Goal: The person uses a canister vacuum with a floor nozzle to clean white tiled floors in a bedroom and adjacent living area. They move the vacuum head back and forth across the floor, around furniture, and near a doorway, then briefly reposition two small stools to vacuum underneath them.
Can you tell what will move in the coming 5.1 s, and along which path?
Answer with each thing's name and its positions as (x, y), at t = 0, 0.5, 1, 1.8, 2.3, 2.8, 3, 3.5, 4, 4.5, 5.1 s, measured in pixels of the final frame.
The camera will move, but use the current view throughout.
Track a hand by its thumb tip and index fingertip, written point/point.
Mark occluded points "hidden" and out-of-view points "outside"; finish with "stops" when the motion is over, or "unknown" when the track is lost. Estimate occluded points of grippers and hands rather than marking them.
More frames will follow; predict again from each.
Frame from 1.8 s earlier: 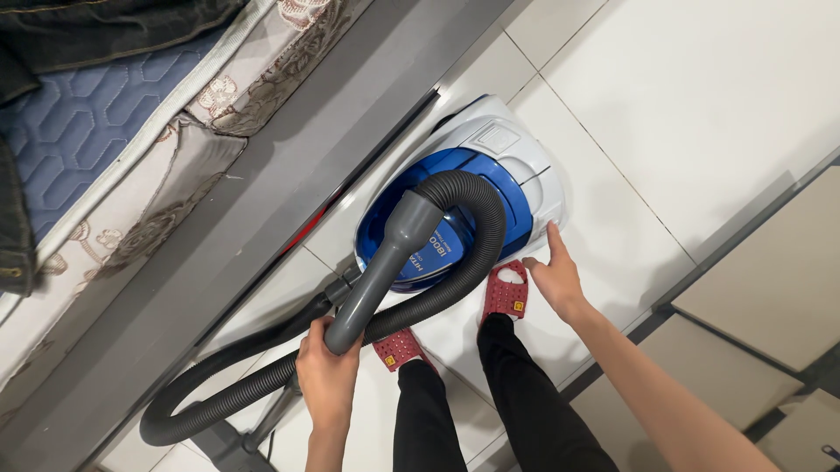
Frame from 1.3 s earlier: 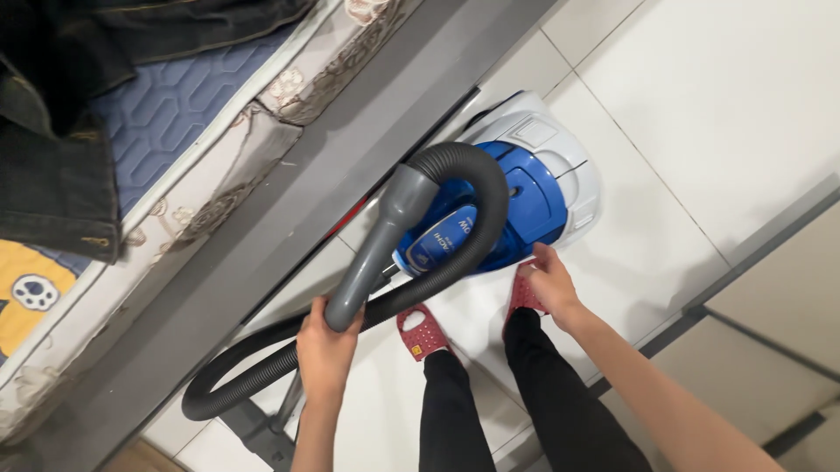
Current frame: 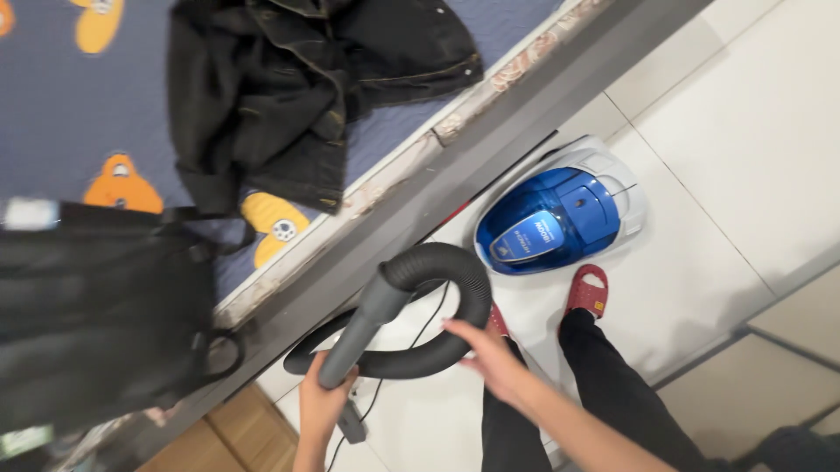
canister vacuum with grey wand, hose and floor nozzle: (346, 351) (176, 442) (212, 428) outside (202, 427) (219, 452) (236, 450) (235, 390) (275, 356) (236, 374) (225, 366)
left hand: (355, 371)/(343, 364) (228, 434)/(213, 429) (250, 413)/(242, 419) outside outside/(206, 442) outside/(237, 435) outside/(240, 443) (305, 419)/(256, 387) (352, 397)/(295, 361) (286, 402)/(240, 378) (302, 380)/(255, 362)
right hand: (445, 326)/(445, 315) (331, 385)/(327, 341) (275, 462)/(284, 387) outside outside/(195, 470) (318, 469)/(273, 434) outside/(290, 455) (271, 413)/(275, 373) (304, 286)/(304, 268) outside/(295, 405) (258, 393)/(266, 315)

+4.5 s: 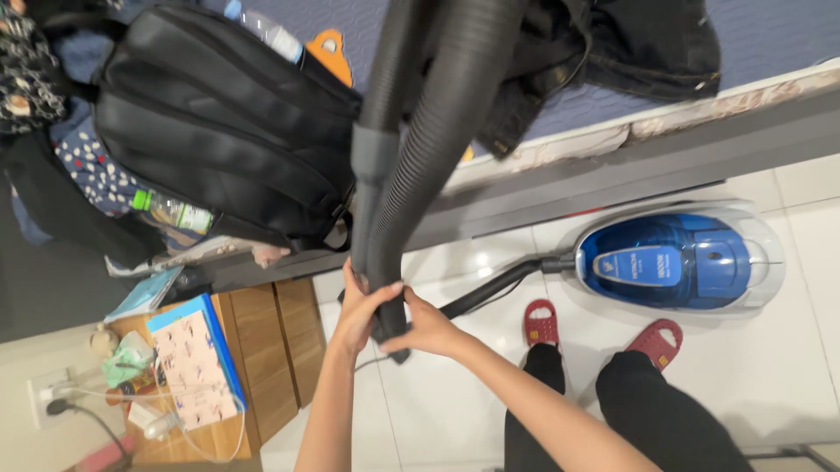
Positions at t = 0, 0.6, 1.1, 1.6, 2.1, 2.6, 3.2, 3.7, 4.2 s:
canister vacuum with grey wand, hose and floor nozzle: (366, 243) (379, 228) (378, 246) (353, 250) (405, 241) (448, 220) (483, 222) (476, 248) (492, 269)
left hand: (401, 284)/(359, 250) (413, 275)/(374, 244) (431, 276)/(376, 245) (384, 313)/(396, 302) (445, 302)/(395, 257) (492, 281)/(433, 234) (518, 280)/(464, 236) (509, 302)/(461, 263) (502, 283)/(473, 271)
right hand: (381, 357)/(394, 293) (433, 252)/(458, 196) (419, 312)/(430, 237) (404, 351)/(412, 317) (423, 328)/(439, 294) (647, 343)/(661, 327) (711, 325)/(734, 291) (703, 340)/(722, 317) (609, 300)/(589, 268)

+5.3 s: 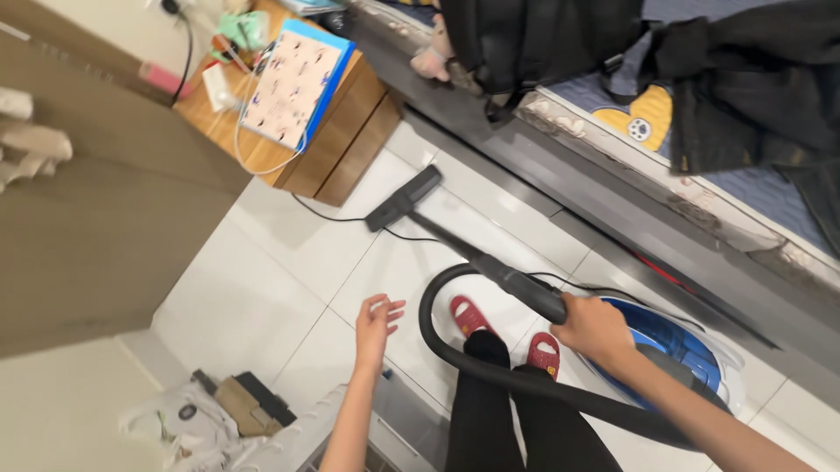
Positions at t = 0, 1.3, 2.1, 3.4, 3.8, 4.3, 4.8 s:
canister vacuum with grey wand, hose and floor nozzle: (525, 288) (564, 324) (358, 256) (444, 297) (313, 276) (385, 318) (486, 311)
left hand: (387, 302)/(385, 296) (386, 345)/(393, 340) (274, 345)/(280, 338) (346, 327)/(349, 319) (279, 338)/(280, 331) (332, 326)/(330, 321) (469, 295)/(472, 304)
right hand: (551, 328)/(564, 309) (619, 377)/(628, 358) (392, 267)/(393, 256) (500, 318)/(493, 301) (344, 292)/(347, 281) (419, 343)/(422, 320) (553, 328)/(534, 315)

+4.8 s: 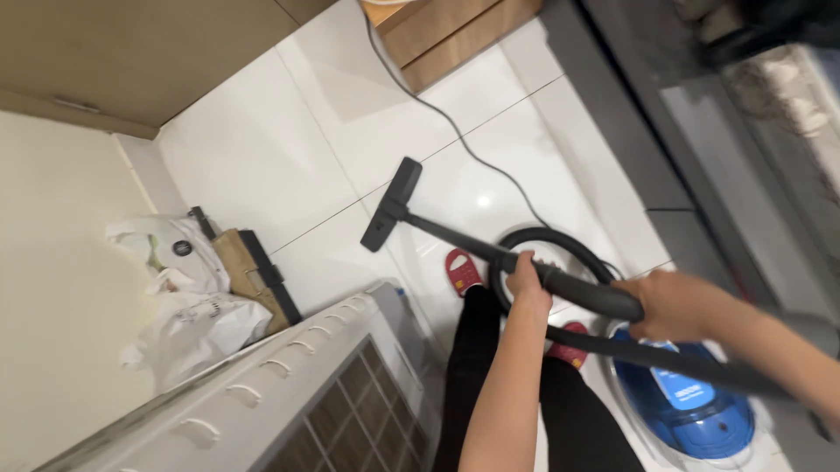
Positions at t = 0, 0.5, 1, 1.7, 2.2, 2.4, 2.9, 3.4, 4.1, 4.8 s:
canister vacuum with grey wand, hose and floor nozzle: (551, 278) (382, 205) (347, 215) (474, 270) (314, 189) (282, 192) (352, 240) (497, 234) outside outside
brown door with metal lever handle: (125, 55) (125, 55) (125, 55) (125, 55) (125, 55) (125, 55) (125, 55) (125, 55) (125, 55) outside
left hand: (532, 252)/(528, 261) (373, 183)/(373, 202) (340, 200)/(344, 215) (447, 241)/(457, 249) (293, 168)/(303, 178) (258, 167)/(268, 180) (332, 213)/(341, 224) (474, 200)/(477, 208) outside outside
right hand: (642, 332)/(617, 307) (413, 229)/(416, 219) (376, 245)/(379, 235) (590, 329)/(581, 285) (386, 219)/(375, 188) (347, 232)/(339, 204) (433, 287)/(424, 249) (546, 307)/(534, 247) outside outside

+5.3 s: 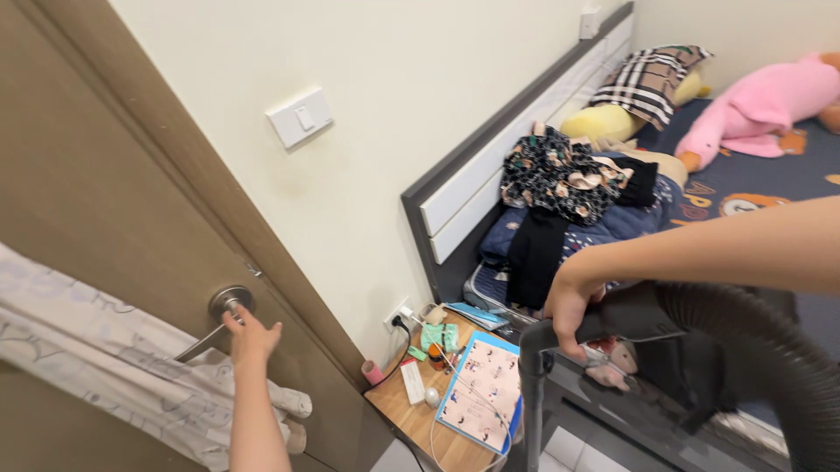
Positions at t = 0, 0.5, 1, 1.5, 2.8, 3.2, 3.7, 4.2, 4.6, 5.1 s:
canister vacuum with grey wand, hose and floor nozzle: (533, 364) (560, 376) (605, 458) outside outside (250, 407) (245, 345) (241, 382) (247, 391) (304, 469)
brown door with metal lever handle: (131, 288) (102, 326) outside outside outside stops
left hand: (277, 327)/(237, 308) (297, 355)/(249, 333) outside outside (316, 452)/(338, 450) (227, 379)/(247, 379) (216, 327)/(220, 335) (218, 367)/(217, 376) (229, 379)/(224, 386) (267, 459)/(274, 459)
right hand: (595, 364)/(587, 350) (604, 353)/(600, 341) (655, 420)/(643, 401) outside (340, 422)/(327, 409) (364, 292)/(353, 275) (357, 208)/(355, 171) (337, 182)/(327, 136) (323, 197)/(320, 167) (269, 424)/(294, 439)

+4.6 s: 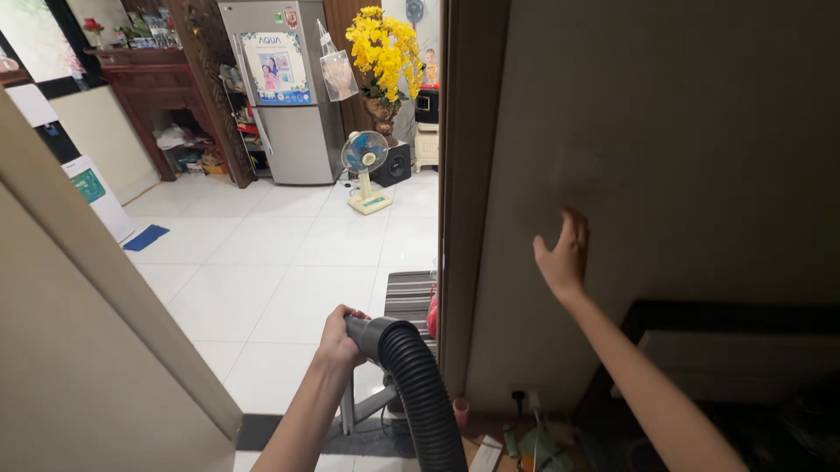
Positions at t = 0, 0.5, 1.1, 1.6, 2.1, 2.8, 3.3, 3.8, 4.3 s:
canister vacuum with grey wand, hose and floor nozzle: (362, 333) (349, 419) outside outside (289, 450) (326, 355) (308, 352) (301, 380) (322, 423)
left hand: (360, 314)/(354, 316) (339, 383)/(341, 389) outside outside (301, 462)/outside (337, 358)/(336, 364) (317, 345)/(314, 359) (312, 377)/(308, 389) (336, 417)/(335, 430)
right hand: (540, 239)/(560, 212) (341, 390)/(351, 409) outside outside outside (328, 384)/(344, 377) (300, 385)/(314, 389) (299, 424)/(317, 425) (343, 462)/(361, 459)

